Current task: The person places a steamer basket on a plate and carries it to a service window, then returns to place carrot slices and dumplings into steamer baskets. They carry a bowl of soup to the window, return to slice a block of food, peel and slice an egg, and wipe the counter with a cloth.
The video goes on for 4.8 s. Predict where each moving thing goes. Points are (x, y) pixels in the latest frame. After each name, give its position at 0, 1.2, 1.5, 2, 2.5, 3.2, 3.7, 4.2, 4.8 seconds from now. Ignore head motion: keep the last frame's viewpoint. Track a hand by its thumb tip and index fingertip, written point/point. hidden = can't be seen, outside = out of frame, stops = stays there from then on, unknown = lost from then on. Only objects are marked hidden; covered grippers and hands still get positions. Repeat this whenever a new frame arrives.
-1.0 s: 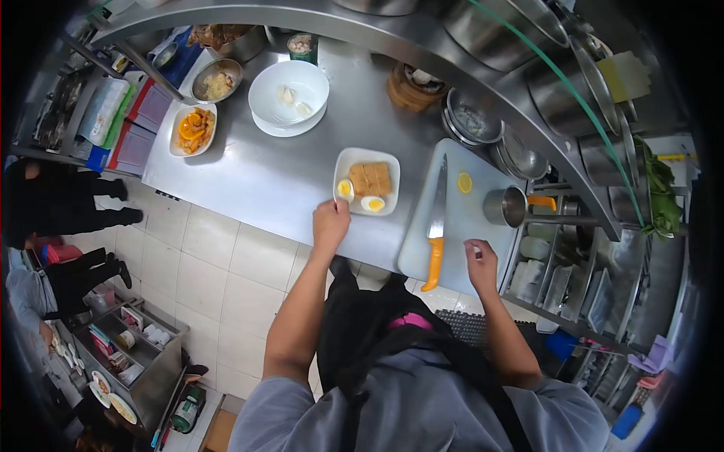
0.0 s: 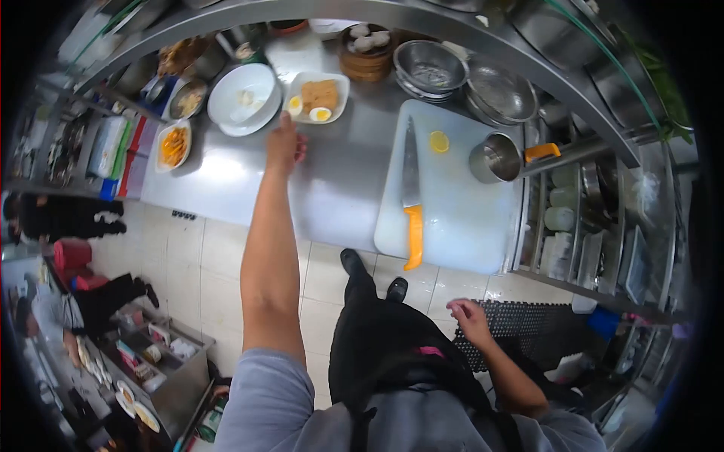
green cleaning cloth: hidden hidden hidden hidden hidden hidden (383, 106) (262, 175) (163, 184)
left hand: (291, 115)/(300, 126) (198, 183)/(206, 177) (193, 171)/(199, 166) (282, 180)/(290, 178) (485, 48)/(487, 40) (479, 34)/(477, 31) (381, 63)/(390, 70) (253, 168)/(246, 147) (158, 206)/(157, 187)
right hand: (454, 304)/(449, 303) (408, 139)/(407, 135) (289, 216)/(287, 212) (345, 272)/(342, 269) (443, 346)/(439, 347) (362, 363)/(358, 362) (415, 348)/(409, 346) (430, 342)/(428, 340) (353, 304)/(353, 305)

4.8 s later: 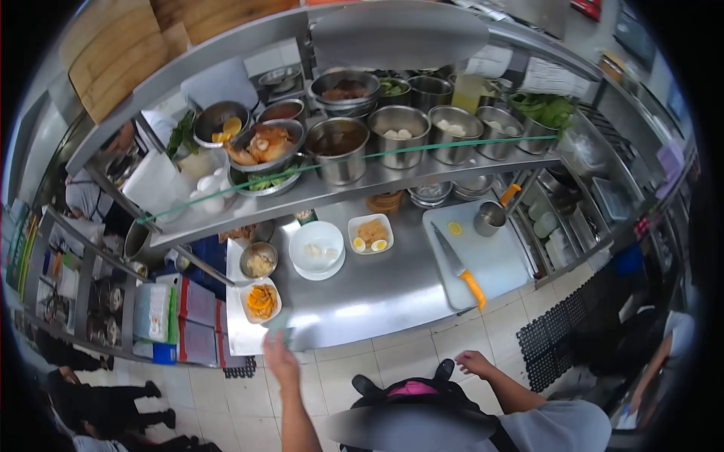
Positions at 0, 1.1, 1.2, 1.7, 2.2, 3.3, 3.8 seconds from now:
green cleaning cloth: (278, 329) (299, 331) (299, 331) (299, 331) hidden hidden hidden
left hand: (282, 346)/(280, 329) (303, 434)/(306, 434) (291, 441)/(297, 441) (177, 425)/(179, 422) outside (107, 416)/(109, 416) (85, 395)/(86, 395)
right hand: (455, 357)/(455, 359) (399, 372)/(403, 370) (395, 371)/(400, 370) (269, 379)/(272, 379) (152, 389)/(154, 390) (84, 397)/(85, 397) (94, 381)/(96, 381)

